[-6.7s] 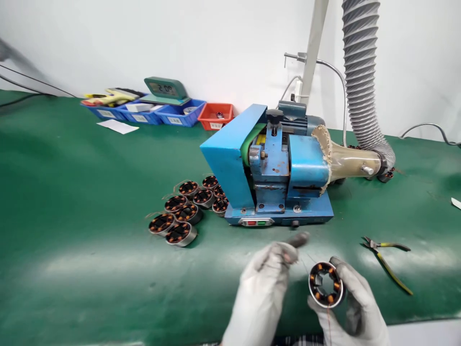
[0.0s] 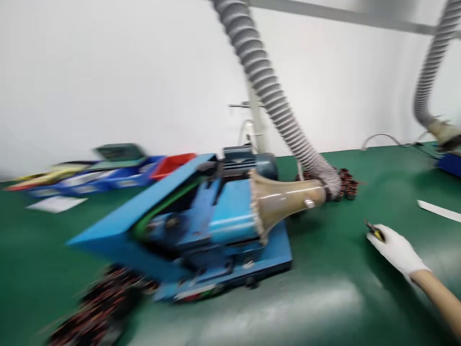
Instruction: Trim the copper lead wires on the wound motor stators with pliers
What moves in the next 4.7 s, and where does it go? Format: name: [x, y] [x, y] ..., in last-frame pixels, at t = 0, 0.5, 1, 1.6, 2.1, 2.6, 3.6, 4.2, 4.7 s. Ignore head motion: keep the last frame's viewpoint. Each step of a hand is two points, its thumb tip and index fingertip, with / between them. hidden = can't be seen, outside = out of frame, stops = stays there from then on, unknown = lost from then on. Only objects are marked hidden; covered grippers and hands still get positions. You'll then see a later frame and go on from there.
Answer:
yellow-handled cutting pliers: [375, 232] [364, 244] [340, 271] stops

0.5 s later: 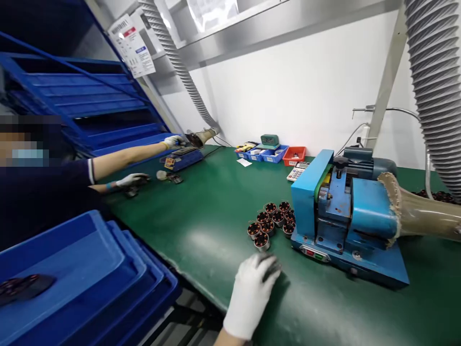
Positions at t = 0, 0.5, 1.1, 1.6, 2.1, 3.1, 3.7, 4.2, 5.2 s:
copper-wound motor stator: [269, 268] [315, 301] [343, 324] [340, 330] [336, 325] [343, 325] [336, 324] outside [340, 336]
left hand: [278, 266]/[278, 261] [300, 311]/[314, 302] [336, 341]/[336, 283] outside/[341, 287] [324, 341]/[337, 292] [348, 335]/[356, 344] outside/[342, 310] outside/[354, 333] unknown

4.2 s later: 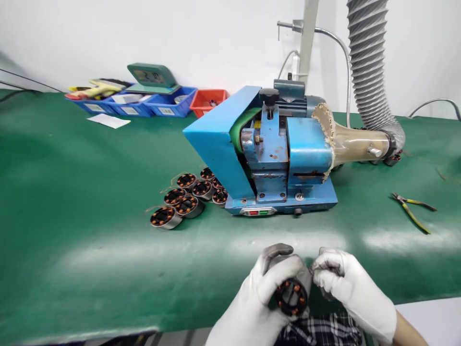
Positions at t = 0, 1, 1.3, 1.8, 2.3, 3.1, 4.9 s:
yellow-handled cutting pliers: [411, 208] [411, 208] [411, 208] [402, 202] [380, 231] [320, 270] [413, 221]
copper-wound motor stator: [292, 296] [291, 276] [291, 271] [289, 271] [294, 264] [292, 272] [308, 261]
right hand: [314, 275]/[313, 289] [316, 266]/[312, 276] [303, 260]/[302, 273] [394, 207]/[398, 198] [375, 236]/[372, 230] [321, 302]/[324, 310] [407, 225]/[400, 204]

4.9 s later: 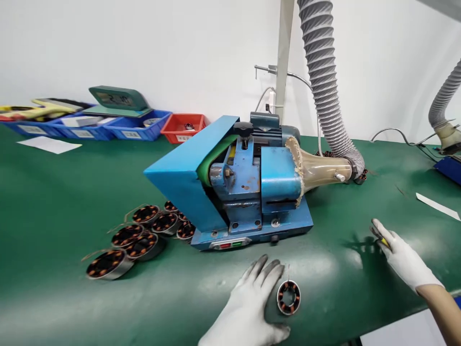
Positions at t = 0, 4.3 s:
yellow-handled cutting pliers: [382, 239] [349, 319]
right hand: [381, 242]/[373, 222] outside/[314, 342]

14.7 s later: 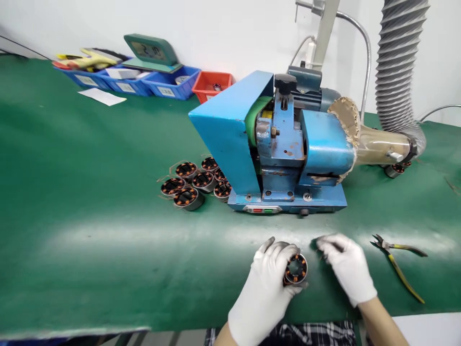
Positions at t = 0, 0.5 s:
copper-wound motor stator: [295, 269] [307, 278]
left hand: [297, 284]/[299, 257] [324, 297]/[314, 240]
right hand: [325, 244]/[323, 248] [319, 281]/[303, 253]

